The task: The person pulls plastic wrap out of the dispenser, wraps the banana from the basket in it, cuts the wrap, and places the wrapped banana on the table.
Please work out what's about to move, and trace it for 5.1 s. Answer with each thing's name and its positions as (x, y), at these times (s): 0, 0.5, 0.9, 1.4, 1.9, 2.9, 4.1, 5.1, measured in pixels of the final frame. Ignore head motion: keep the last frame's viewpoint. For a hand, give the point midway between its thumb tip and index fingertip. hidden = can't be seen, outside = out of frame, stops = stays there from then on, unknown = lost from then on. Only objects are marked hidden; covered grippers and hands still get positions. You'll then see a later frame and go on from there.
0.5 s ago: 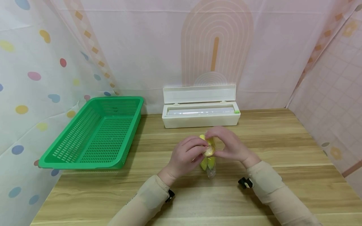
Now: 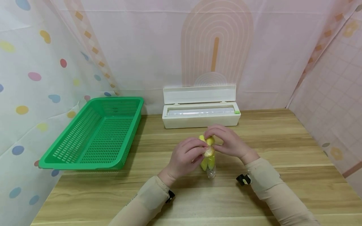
plastic-wrapped yellow bananas: (208, 152) (208, 152) (207, 151) (207, 150) (207, 148) (208, 140) (203, 145) (208, 146)
left hand: (197, 151) (197, 151) (196, 150) (193, 148) (191, 144) (182, 142) (191, 144) (198, 146)
right hand: (199, 141) (199, 141) (201, 139) (198, 141) (194, 144) (200, 142) (197, 145) (206, 146)

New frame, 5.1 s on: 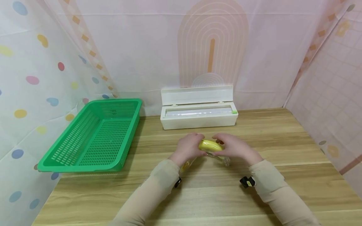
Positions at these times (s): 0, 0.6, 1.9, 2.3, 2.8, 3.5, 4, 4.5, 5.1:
plastic-wrapped yellow bananas: (206, 146) (205, 147) (191, 143) (193, 147) (199, 151) stops
left hand: (196, 147) (193, 148) (185, 138) (188, 141) (191, 138) stops
right hand: (204, 146) (207, 143) (200, 133) (196, 132) (195, 133) (192, 137) (195, 136) stops

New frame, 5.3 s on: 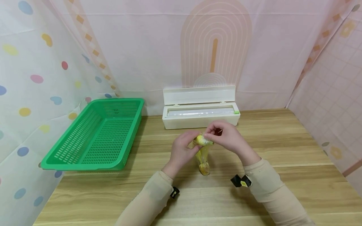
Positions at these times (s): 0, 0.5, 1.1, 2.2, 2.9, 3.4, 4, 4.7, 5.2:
plastic-wrapped yellow bananas: (203, 152) (203, 152) (202, 151) (201, 152) (201, 152) (200, 149) (197, 132) (197, 133) (199, 135)
left hand: (194, 139) (195, 140) (193, 139) (192, 139) (191, 141) (188, 139) (175, 131) (179, 136) (178, 138)
right hand: (197, 135) (197, 135) (202, 129) (191, 143) (192, 142) (194, 139) (200, 136) (202, 138) (206, 137)

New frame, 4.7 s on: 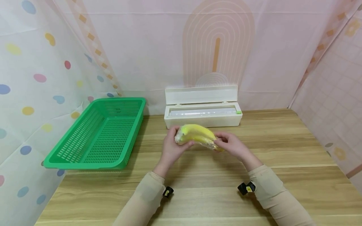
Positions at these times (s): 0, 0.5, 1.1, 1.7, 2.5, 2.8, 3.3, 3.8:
left hand: (181, 136) (180, 138) (178, 142) (175, 138) (175, 141) (177, 145) (178, 147) unknown
right hand: (204, 138) (208, 137) (208, 136) (207, 136) (207, 140) (207, 143) (208, 145) unknown

